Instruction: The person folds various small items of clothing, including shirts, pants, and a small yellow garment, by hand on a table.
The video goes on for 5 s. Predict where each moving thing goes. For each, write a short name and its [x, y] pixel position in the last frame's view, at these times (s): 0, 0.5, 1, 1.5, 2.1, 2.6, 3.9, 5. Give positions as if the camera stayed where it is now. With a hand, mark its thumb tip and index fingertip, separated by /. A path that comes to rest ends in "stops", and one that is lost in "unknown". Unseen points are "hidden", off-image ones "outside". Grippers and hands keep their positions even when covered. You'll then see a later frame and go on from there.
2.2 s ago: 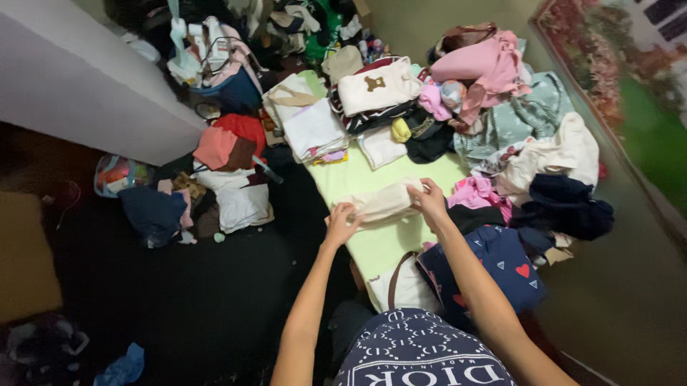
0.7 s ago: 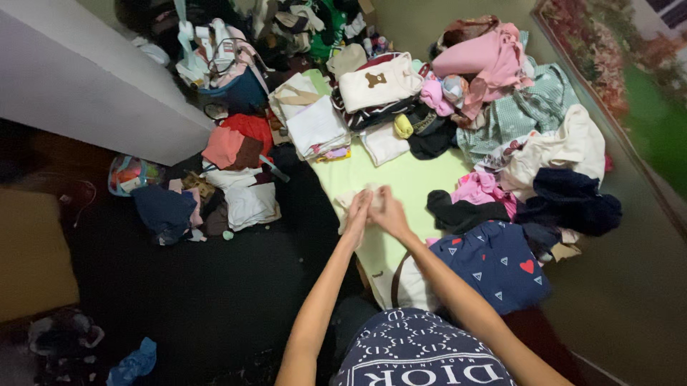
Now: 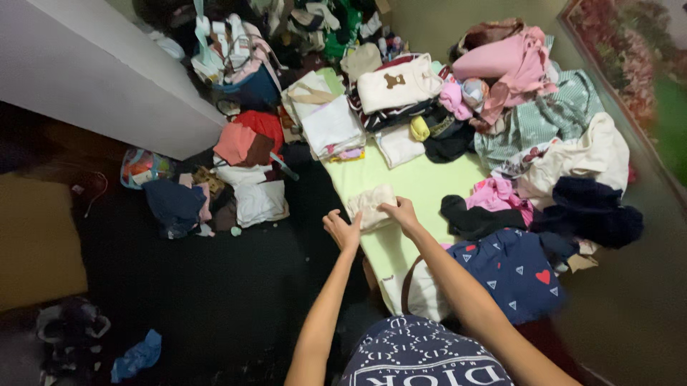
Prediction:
cream folded garment: [371, 207] [383, 173] [403, 135] [395, 80] stops
small off-white shirt: [582, 159] [582, 159] [582, 159] [582, 159] [582, 159] [607, 140] [440, 187] [452, 156]
left hand: [359, 215]/[338, 213] [369, 171]/[374, 166] [384, 134]/[380, 123] [377, 82]/[364, 75] [392, 98]/[389, 77] [505, 143]/[524, 122] [430, 157]/[426, 143] [356, 131]/[364, 125]
right hand: [380, 206]/[383, 204] [384, 205]/[398, 186] [421, 134]/[417, 124] [411, 79]/[422, 74] [405, 96]/[409, 76] [558, 144]/[578, 138] [457, 147]/[450, 147] [499, 147]/[495, 140]

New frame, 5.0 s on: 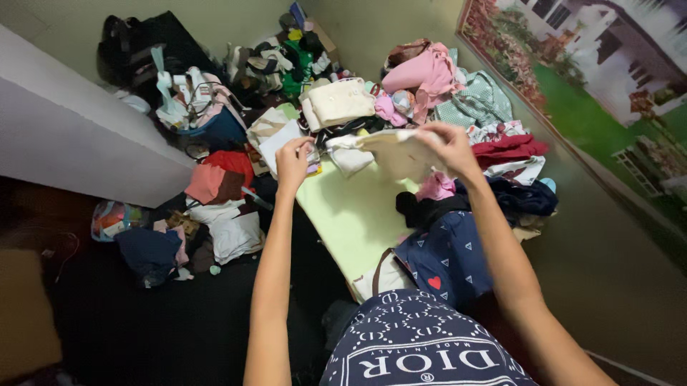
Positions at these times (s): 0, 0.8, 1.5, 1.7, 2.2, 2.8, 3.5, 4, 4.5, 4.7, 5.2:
small off-white shirt: [386, 152] [364, 203] [330, 154] [340, 185] [351, 206] [349, 201] [350, 209] [356, 207] [361, 211] [359, 211] [336, 224]
left hand: [305, 146]/[311, 140] [353, 200]/[357, 189] [273, 183]/[278, 162] [306, 236]/[315, 222] [333, 249]/[336, 242] [329, 244]/[312, 219] [312, 195]/[300, 189] [320, 230]/[321, 221] [335, 234]/[333, 214] [336, 224]/[329, 211] [324, 225]/[323, 222]
right hand: [421, 138]/[418, 134] [382, 220]/[374, 197] [390, 149]/[386, 141] [404, 193]/[397, 192] [404, 213]/[397, 210] [389, 197]/[398, 180] [372, 177]/[368, 172] [394, 192]/[389, 184] [379, 198]/[395, 186] [374, 188]/[388, 187] [347, 212]/[350, 209]

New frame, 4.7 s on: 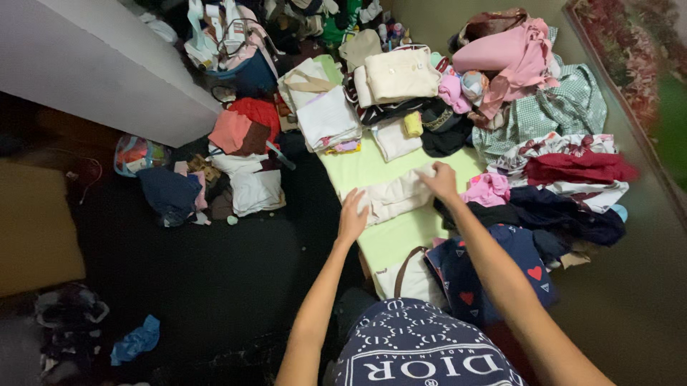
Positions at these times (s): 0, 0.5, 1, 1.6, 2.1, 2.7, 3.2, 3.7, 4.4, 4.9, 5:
small off-white shirt: [395, 195] [367, 206] [363, 205] [350, 180] [342, 167] [328, 103] stops
red and white butterfly dress: [571, 168] [571, 168] [571, 168] [571, 168] [571, 168] [571, 168] [571, 168] [571, 168] [574, 145] [462, 154] [442, 157]
left hand: [368, 206]/[363, 190] [355, 204]/[354, 199] [346, 210]/[330, 209] [349, 185]/[351, 171] [330, 169]/[331, 161] [316, 109]/[300, 101] [347, 117]/[334, 96] [379, 126]/[364, 107] [515, 170]/[529, 143] [438, 149]/[445, 128] [422, 146]/[424, 129]
right hand: [416, 172]/[431, 174] [383, 196]/[386, 191] [375, 202]/[374, 198] [375, 192]/[385, 165] [361, 170]/[360, 159] [339, 114]/[354, 105] [383, 148]/[392, 139] [455, 146]/[463, 137] [567, 154]/[561, 149] [473, 175]/[486, 150] [458, 193]/[482, 150]

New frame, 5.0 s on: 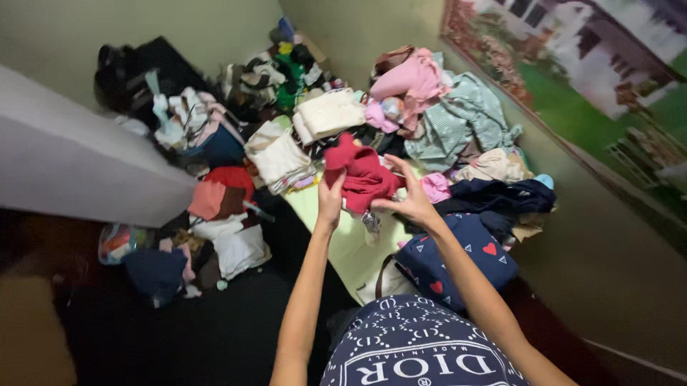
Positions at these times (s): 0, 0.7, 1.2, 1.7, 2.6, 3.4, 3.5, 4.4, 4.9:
red and white butterfly dress: [362, 178] [357, 183] [355, 193] [348, 201] [355, 171] [367, 204] [367, 205] [357, 222] [330, 161]
left hand: [345, 174]/[345, 160] [313, 190]/[314, 170] [294, 188]/[285, 178] [299, 181]/[291, 173] [289, 136]/[286, 124] [312, 248]/[309, 235] [324, 256]/[323, 244] [304, 217]/[289, 217] [256, 172]/[247, 164]
right hand: [376, 202]/[385, 163] [394, 151]/[384, 142] [395, 164]/[386, 148] [367, 202]/[369, 192] [401, 150]/[403, 122] [339, 273]/[332, 264] [349, 262]/[343, 252] [371, 173]/[368, 169] [380, 114]/[377, 107]

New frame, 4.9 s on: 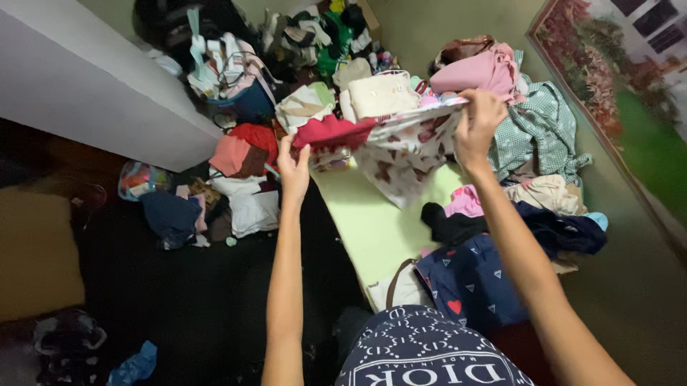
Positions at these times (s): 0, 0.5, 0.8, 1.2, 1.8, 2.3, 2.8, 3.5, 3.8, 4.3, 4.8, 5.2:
red and white butterfly dress: [386, 145] [384, 207] [385, 211] [378, 205] [389, 205] [394, 203] [391, 201] [390, 210] stops
left hand: [307, 145]/[300, 135] [336, 265]/[343, 253] [351, 279]/[352, 263] [339, 251]/[336, 247] [355, 255]/[349, 252] [370, 246]/[361, 231] [377, 231]/[375, 232] [348, 226]/[351, 213] [348, 225]/[353, 215] [351, 230]/[356, 219] [350, 230]/[354, 220] [347, 230]/[351, 219]
right hand: [464, 108]/[463, 99] [454, 235]/[446, 229] [456, 236]/[448, 233] [422, 186]/[423, 171] [437, 200]/[440, 195] [443, 199]/[436, 186] [428, 189]/[424, 179] [399, 175]/[393, 171] [446, 183]/[441, 179] [431, 178]/[437, 168] [461, 163]/[463, 165] [435, 161]/[440, 154]

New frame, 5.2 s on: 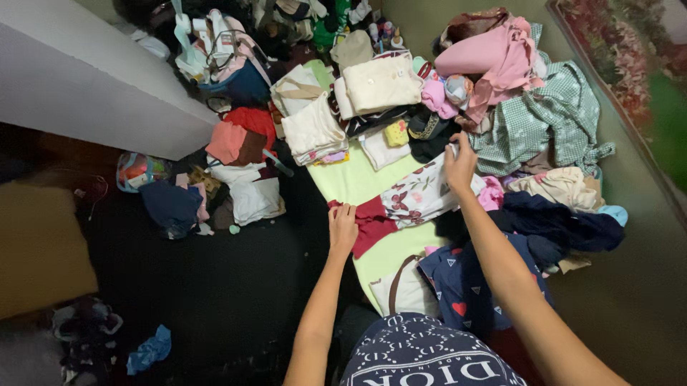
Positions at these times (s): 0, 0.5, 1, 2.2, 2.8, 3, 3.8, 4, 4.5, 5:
red and white butterfly dress: [401, 202] [403, 206] [413, 200] [460, 178] [468, 182] [460, 177] [457, 173] [460, 172] [471, 152] [431, 53]
left hand: [351, 220]/[355, 209] [342, 236]/[347, 213] [341, 234]/[350, 212] [449, 181]/[445, 162] [461, 189]/[476, 163] [454, 174]/[457, 151] [441, 170]/[433, 156] [447, 178]/[450, 162] [461, 147]/[462, 127] [357, 56]/[361, 56]
right hand: [446, 148]/[452, 140] [426, 191]/[432, 170] [372, 232]/[361, 211] [461, 189]/[455, 176] [482, 191]/[487, 182] [475, 190]/[481, 176] [467, 178]/[486, 183] [455, 175]/[473, 184] [481, 153]/[464, 143] [445, 56]/[423, 47]

